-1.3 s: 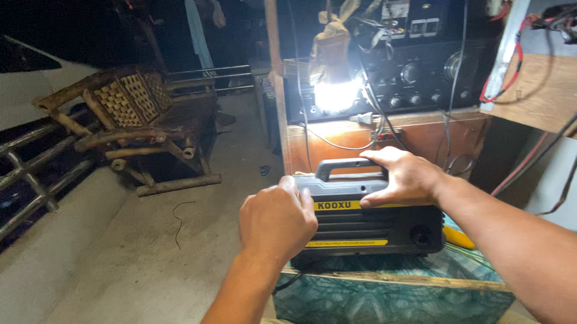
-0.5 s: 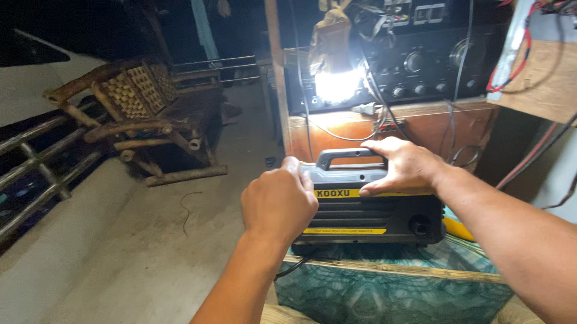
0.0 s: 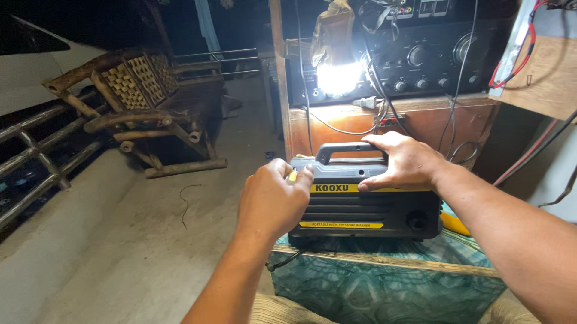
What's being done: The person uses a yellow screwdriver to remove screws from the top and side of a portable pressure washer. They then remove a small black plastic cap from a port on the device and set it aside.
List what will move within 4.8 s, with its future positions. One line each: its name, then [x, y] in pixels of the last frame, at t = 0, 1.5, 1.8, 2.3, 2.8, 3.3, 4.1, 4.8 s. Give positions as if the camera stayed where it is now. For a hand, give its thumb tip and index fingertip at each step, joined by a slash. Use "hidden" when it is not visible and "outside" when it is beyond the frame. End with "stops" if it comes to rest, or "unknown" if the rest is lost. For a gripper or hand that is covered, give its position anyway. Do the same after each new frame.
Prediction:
yellow screwdriver: [293, 176] [289, 176] [291, 175] [291, 175] [293, 172] [308, 168] [311, 164] [314, 165]
left hand: [308, 167]/[294, 178] [288, 183]/[277, 169] [288, 192]/[281, 175] [288, 175]/[271, 172] [291, 176]/[282, 173] [310, 170]/[298, 168] [312, 169]/[302, 167] [315, 170]/[305, 164]

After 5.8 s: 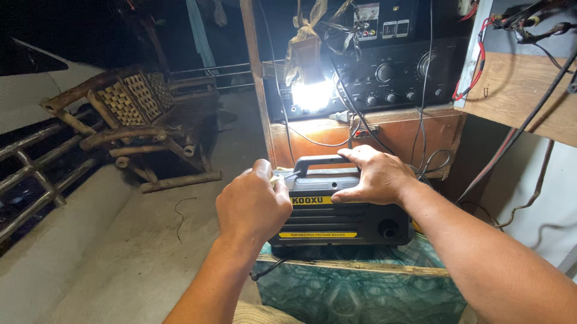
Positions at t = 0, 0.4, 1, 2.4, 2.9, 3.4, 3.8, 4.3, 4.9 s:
yellow screwdriver: [275, 179] [274, 181] [293, 177] hidden hidden [292, 170] [294, 171] [296, 173] [299, 154]
left hand: [278, 181]/[270, 176] [278, 181]/[269, 176] [294, 180]/[283, 179] [281, 180]/[283, 174] [285, 185]/[286, 177] [286, 179]/[281, 176] [289, 185]/[286, 186] [283, 201]/[283, 197] [307, 173]/[296, 163]
right hand: [334, 204]/[343, 150] [334, 204]/[342, 151] [334, 204]/[342, 150] [334, 198]/[340, 147] [335, 199]/[343, 149] [334, 199]/[343, 149] [332, 200]/[342, 149] [332, 204]/[344, 150] [389, 216]/[398, 163]

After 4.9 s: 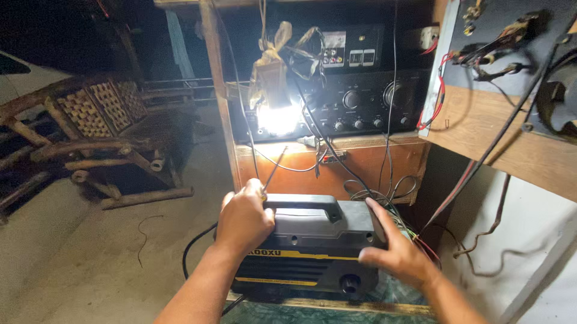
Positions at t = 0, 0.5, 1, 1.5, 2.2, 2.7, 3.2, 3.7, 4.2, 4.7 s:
black and yellow portable pressure washer: [302, 248] [294, 236] [260, 236] [270, 255] [302, 264] [317, 270] [308, 262] [312, 246] [286, 227] [284, 219]
yellow screwdriver: [265, 186] [249, 187] [229, 185] [250, 190] [253, 196] [307, 188] [298, 181] [307, 186] [282, 171] [251, 169]
left hand: [274, 207]/[262, 196] [253, 202]/[247, 183] [230, 204]/[225, 190] [258, 219]/[246, 200] [286, 212]/[264, 203] [315, 199]/[308, 185] [303, 187]/[295, 184] [321, 217]/[297, 191] [304, 196]/[276, 179] [273, 187]/[251, 168]
right hand: [357, 255]/[366, 196] [333, 241]/[346, 179] [311, 227]/[329, 187] [311, 234]/[322, 211] [316, 229]/[309, 230] [312, 265]/[311, 234] [321, 307]/[320, 223] [344, 273]/[343, 202] [329, 236]/[318, 185] [323, 218]/[312, 179]

